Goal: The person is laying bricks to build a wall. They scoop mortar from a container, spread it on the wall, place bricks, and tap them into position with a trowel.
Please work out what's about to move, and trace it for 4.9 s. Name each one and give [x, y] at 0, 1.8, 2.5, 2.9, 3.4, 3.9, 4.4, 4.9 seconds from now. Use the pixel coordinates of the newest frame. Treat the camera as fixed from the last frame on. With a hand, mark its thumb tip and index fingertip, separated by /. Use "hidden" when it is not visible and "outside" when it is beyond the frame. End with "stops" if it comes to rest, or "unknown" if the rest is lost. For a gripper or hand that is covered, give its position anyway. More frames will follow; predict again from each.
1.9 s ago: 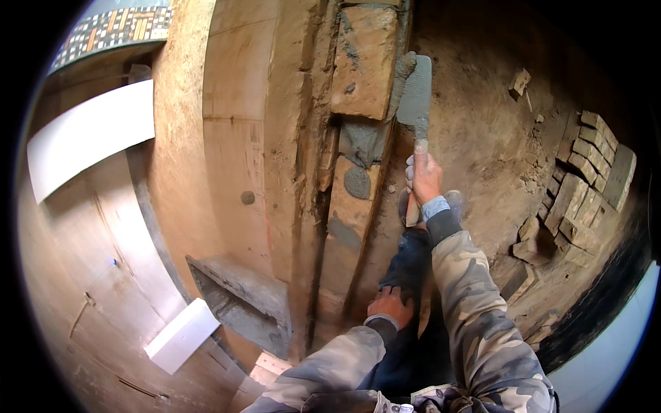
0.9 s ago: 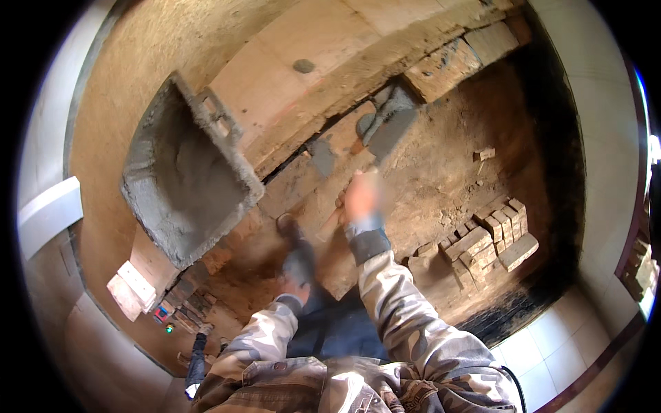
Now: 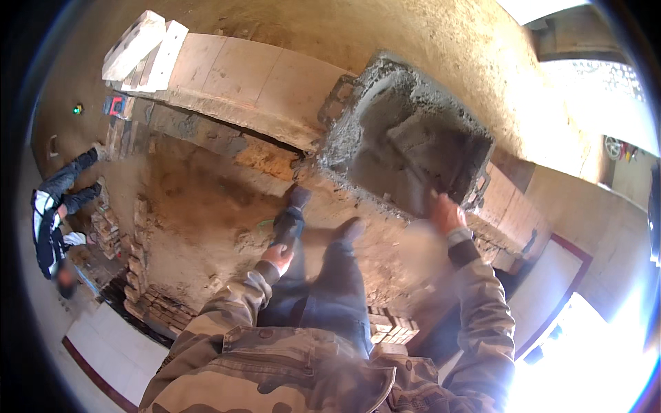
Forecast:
steel brick trowel with wooden handle: [418, 165] [384, 171] [405, 179] [410, 180] [403, 203] [381, 248] [406, 270] [392, 271]
grey rectangular mortar tub: [408, 142] [408, 142] [408, 142] [408, 142] [408, 142] [408, 142] [408, 142] [359, 114]
left hand: [290, 251]/[283, 247] [290, 265]/[283, 260] [295, 261]/[292, 260] [246, 246]/[242, 246] [194, 246]/[190, 247] [248, 168]/[248, 177] [338, 84]/[335, 87] [275, 61]/[275, 63]
right hand: [435, 197]/[442, 200] [415, 187]/[427, 187] [416, 193]/[419, 194] [427, 182]/[437, 195] [419, 215]/[421, 229] [381, 266]/[371, 281] [390, 295]/[372, 306] [381, 295]/[368, 307]

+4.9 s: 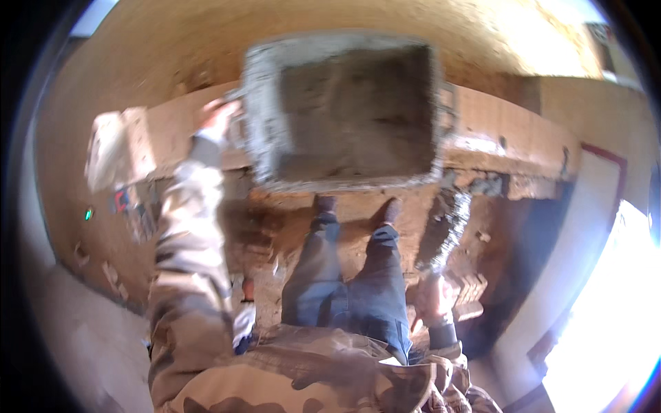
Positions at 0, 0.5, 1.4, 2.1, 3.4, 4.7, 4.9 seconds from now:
steel brick trowel with wooden handle: [440, 248] [433, 234] [462, 210] [493, 205] [443, 204] [394, 296] [394, 298]
grey rectangular mortar tub: [343, 112] [291, 111] [305, 65] stops
left hand: [237, 102]/[239, 103] [169, 131]/[172, 130] [482, 159]/[482, 142] [478, 128]/[483, 111] [476, 127]/[480, 108] [428, 304]/[444, 310] [423, 302]/[431, 310]
right hand: [437, 275]/[428, 290] [426, 250]/[411, 260] [449, 225]/[439, 226] [496, 225]/[495, 232] [440, 222]/[427, 234] [389, 297]/[386, 304] [390, 299]/[388, 305]

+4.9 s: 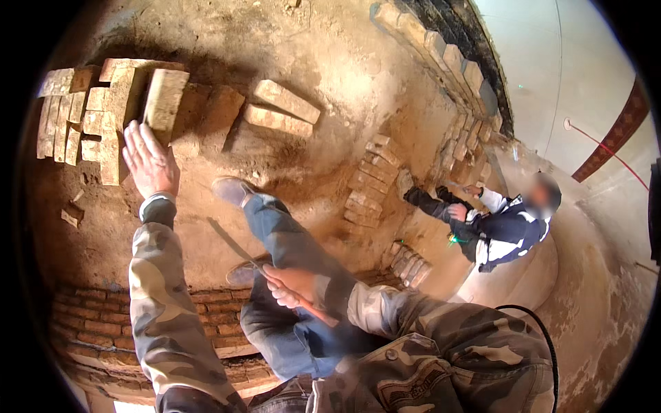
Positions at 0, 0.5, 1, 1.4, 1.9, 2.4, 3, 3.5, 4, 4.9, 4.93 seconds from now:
steel brick trowel with wooden handle: [256, 264] [297, 292] [187, 330] [226, 363] [241, 324] [243, 315] [244, 316] [222, 326] [224, 332] [238, 345] [237, 343]
tan clay brick: [163, 103] [202, 223] [207, 350] [211, 368] [172, 353] [170, 356] [168, 360] [173, 368] stops
left hand: [161, 145]/[139, 123] [186, 286]/[178, 253] [209, 402]/[188, 369] [212, 401]/[195, 383] [180, 360]/[171, 371] [174, 358]/[168, 370] [180, 359]/[173, 367] [182, 364]/[179, 372] [194, 370]/[186, 374] [176, 361]/[158, 369] [176, 361]/[159, 369]
right hand: [265, 266]/[281, 287] [268, 268]/[280, 281] [197, 331]/[221, 341] [235, 366]/[253, 368] [253, 327]/[274, 332] [255, 318]/[275, 325] [255, 320]/[274, 325] [234, 330]/[251, 331] [243, 339]/[248, 335] [259, 351]/[262, 345] [259, 350]/[263, 344]

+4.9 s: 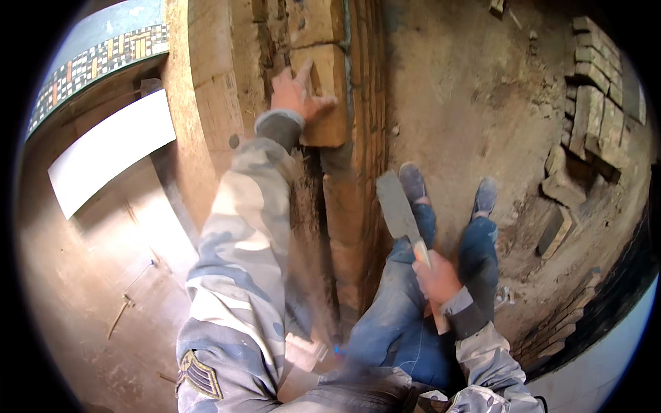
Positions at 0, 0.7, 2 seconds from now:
steel brick trowel with wooden handle: [407, 225] [448, 249] [268, 182]
tan clay brick: [319, 96] [324, 81] [275, 323]
left hand: [332, 100]/[304, 60] [344, 90]/[297, 73] [278, 350]/[275, 316]
right hand: [415, 263]/[419, 266] [446, 286]/[448, 289] [287, 181]/[303, 173]

